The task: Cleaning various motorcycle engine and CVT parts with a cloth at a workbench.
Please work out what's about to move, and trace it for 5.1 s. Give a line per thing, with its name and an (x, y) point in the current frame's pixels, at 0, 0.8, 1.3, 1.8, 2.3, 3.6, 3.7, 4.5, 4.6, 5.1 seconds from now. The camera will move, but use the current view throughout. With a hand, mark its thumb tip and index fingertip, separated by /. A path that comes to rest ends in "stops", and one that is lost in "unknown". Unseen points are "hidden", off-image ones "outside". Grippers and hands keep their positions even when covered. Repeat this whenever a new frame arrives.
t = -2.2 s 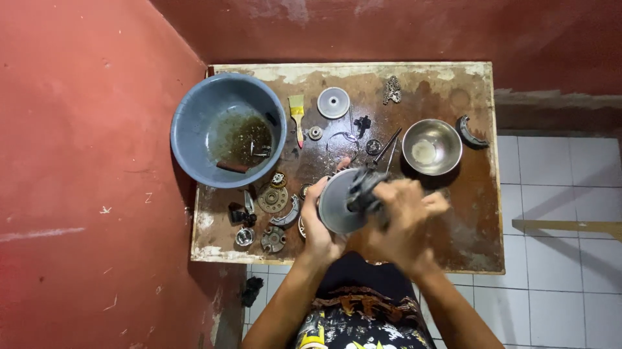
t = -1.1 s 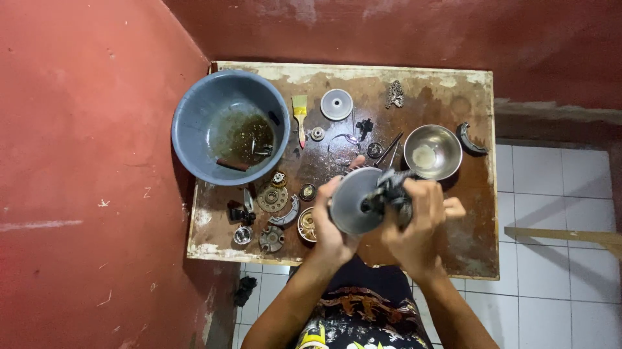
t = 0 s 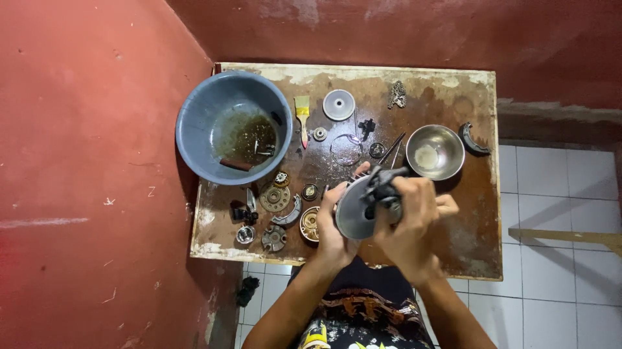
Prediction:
grey finned variator pulley: (359, 207) (351, 197) (373, 198) (357, 197) (351, 193) (363, 198) (359, 194) stops
dark grey cleaning cloth: (385, 192) (363, 223) (386, 219) (425, 191) (349, 211) (386, 189) (372, 201) (358, 210) (371, 205) (358, 216)
left hand: (337, 185)/(364, 166) (327, 176)/(355, 157) (359, 194)/(351, 164) (317, 182)/(336, 151) (318, 173)/(339, 145) (340, 181)/(357, 154) (335, 176)/(356, 149) (330, 174)/(355, 150) (334, 178)/(360, 154) (330, 174)/(354, 151)
right hand: (381, 199)/(394, 182) (357, 233)/(366, 217) (411, 196)/(386, 182) (438, 205)/(442, 191) (348, 234)/(347, 215) (383, 184)/(394, 181) (364, 206)/(374, 198) (356, 227)/(362, 213) (371, 212)/(379, 199) (354, 232)/(360, 215)

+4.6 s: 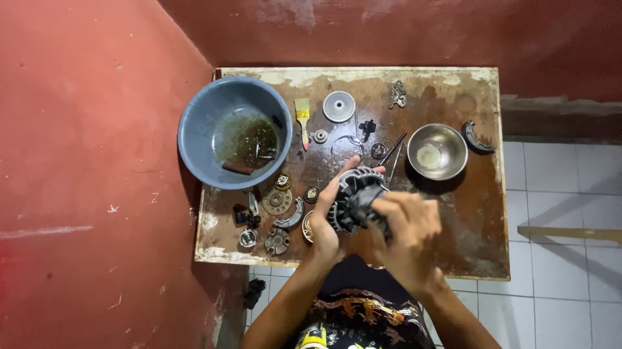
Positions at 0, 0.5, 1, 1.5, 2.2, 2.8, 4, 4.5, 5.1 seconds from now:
grey finned variator pulley: (357, 199) (354, 198) (361, 190) (370, 198) (366, 197) (354, 200) (351, 195) stops
dark grey cleaning cloth: (369, 207) (356, 219) (352, 220) (360, 209) (367, 222) (369, 207) (380, 179) (371, 192) (353, 211)
left hand: (331, 182)/(358, 156) (327, 178)/(351, 154) (332, 173)/(360, 146) (326, 179)/(371, 154) (330, 199)/(365, 157) (317, 184)/(350, 158) (317, 175)/(344, 153) (319, 172)/(349, 151) (317, 176)/(349, 154)
right hand: (369, 215)/(376, 202) (352, 235)/(358, 218) (353, 238)/(355, 220) (360, 223)/(369, 211) (366, 233)/(372, 218) (376, 207)/(380, 198) (377, 185)/(381, 170) (373, 200)/(376, 180) (355, 233)/(349, 208)

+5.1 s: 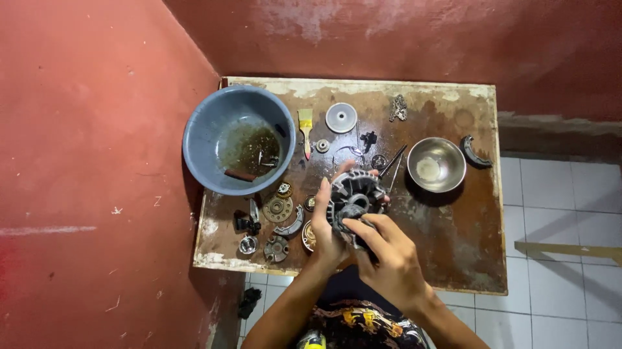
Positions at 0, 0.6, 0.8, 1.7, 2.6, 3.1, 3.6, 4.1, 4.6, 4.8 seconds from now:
grey finned variator pulley: (356, 201) (358, 204) (357, 204) (361, 203) (359, 203) (371, 208) (365, 204) (362, 198) (374, 201) (367, 190)
dark grey cleaning cloth: (356, 217) (374, 207) (374, 208) (376, 219) (367, 222) (390, 253) (401, 253) (370, 232) (412, 251) (398, 236)
left hand: (321, 182)/(353, 162) (325, 183)/(357, 162) (322, 183)/(354, 162) (322, 179)/(360, 159) (330, 193)/(362, 165) (352, 214)/(383, 183) (342, 211)/(371, 181) (340, 199)/(366, 168) (353, 219)/(387, 185) (335, 180)/(371, 155)
right hand: (358, 239)/(353, 214) (377, 213)/(376, 194) (370, 220)/(369, 200) (373, 235)/(374, 207) (378, 241)/(367, 209) (391, 240)/(379, 229) (401, 227)/(385, 226) (375, 239)/(371, 210) (399, 228)/(386, 215) (406, 230)/(398, 206)

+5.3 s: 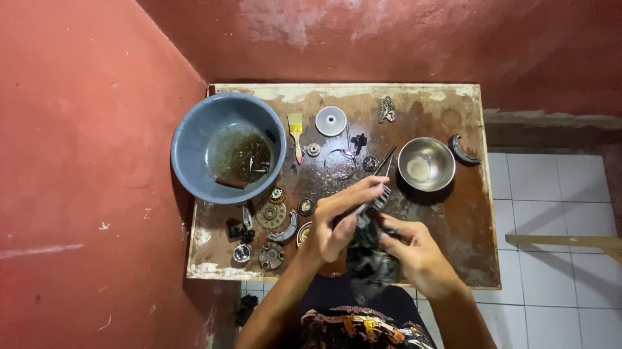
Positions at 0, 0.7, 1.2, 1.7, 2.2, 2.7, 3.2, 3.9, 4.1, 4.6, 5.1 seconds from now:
grey finned variator pulley: (364, 210) (367, 204) (350, 206) (365, 213) (354, 210) (365, 208) (360, 229) (344, 209) (347, 206) (351, 207) (358, 225)
dark grey cleaning cloth: (369, 261) (368, 242) (397, 254) (364, 246) (402, 258) (367, 239) (387, 288) (372, 231) (378, 235) (376, 230) (389, 276)
left hand: (352, 212)/(376, 184) (357, 196)/(377, 174) (328, 211)/(360, 184) (352, 202)/(377, 179) (327, 241)/(363, 212) (355, 202)/(375, 176) (342, 266)/(364, 241) (313, 219)/(342, 183) (317, 220)/(346, 183) (325, 218)/(352, 182) (345, 243)/(375, 212)
right hand: (380, 238)/(364, 222) (384, 246)/(373, 224) (406, 256)/(397, 229) (377, 261)/(368, 225) (400, 250)/(383, 234) (384, 255)/(373, 230) (393, 253)/(363, 237) (363, 238)/(371, 222) (357, 239)/(385, 212) (371, 237)/(365, 218) (382, 245)/(363, 246)

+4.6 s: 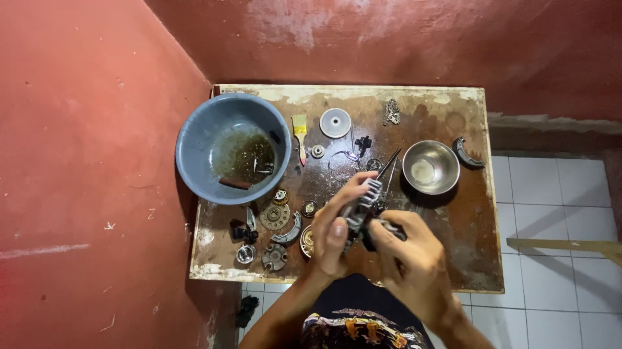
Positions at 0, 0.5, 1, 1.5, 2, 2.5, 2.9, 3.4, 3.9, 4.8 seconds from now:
grey finned variator pulley: (360, 210) (367, 228) (363, 210) (371, 235) (361, 211) (383, 236) (359, 213) (378, 220) (395, 217) (427, 216)
dark grey cleaning cloth: (383, 233) (394, 279) (367, 239) (395, 288) (370, 235) (397, 293) (399, 263) (377, 272) (388, 267) (391, 277)
left hand: (333, 221)/(360, 185) (354, 247)/(384, 215) (346, 205)/(373, 179) (340, 249)/(383, 217) (340, 202)/(369, 175) (372, 254)/(401, 219) (321, 206)/(357, 176) (368, 221)/(391, 198) (401, 232)/(423, 202) (444, 224)/(458, 195)
right hand: (377, 240)/(372, 221) (387, 247)/(368, 248) (376, 239)/(372, 221) (400, 248)/(391, 237) (378, 241)/(371, 221) (398, 250)/(382, 243) (402, 279)/(408, 231) (375, 252)/(367, 232) (387, 254)/(381, 238) (400, 268)/(415, 234)

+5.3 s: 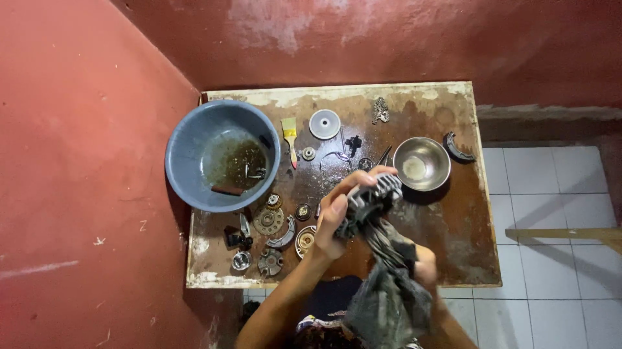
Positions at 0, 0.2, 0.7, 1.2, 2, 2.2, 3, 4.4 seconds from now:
grey finned variator pulley: (368, 204) (371, 201) (364, 209) (381, 204) (347, 191) (335, 191) (351, 200) (350, 206)
dark grey cleaning cloth: (388, 286) (369, 274) (386, 265) (399, 227) (371, 259) (379, 243) (360, 223) (362, 192)
left hand: (344, 203)/(381, 187) (352, 201)/(379, 184) (363, 189)/(388, 191) (371, 180)/(399, 174) (314, 176)/(336, 165) (304, 172)/(325, 160) (335, 183)/(354, 170) (325, 187)/(342, 163)
right hand: (384, 253)/(376, 233) (372, 243)/(363, 221) (375, 239)/(361, 225) (399, 246)/(377, 212) (378, 243)/(370, 218) (387, 232)/(383, 204) (354, 219)/(355, 203) (367, 194)/(364, 185)

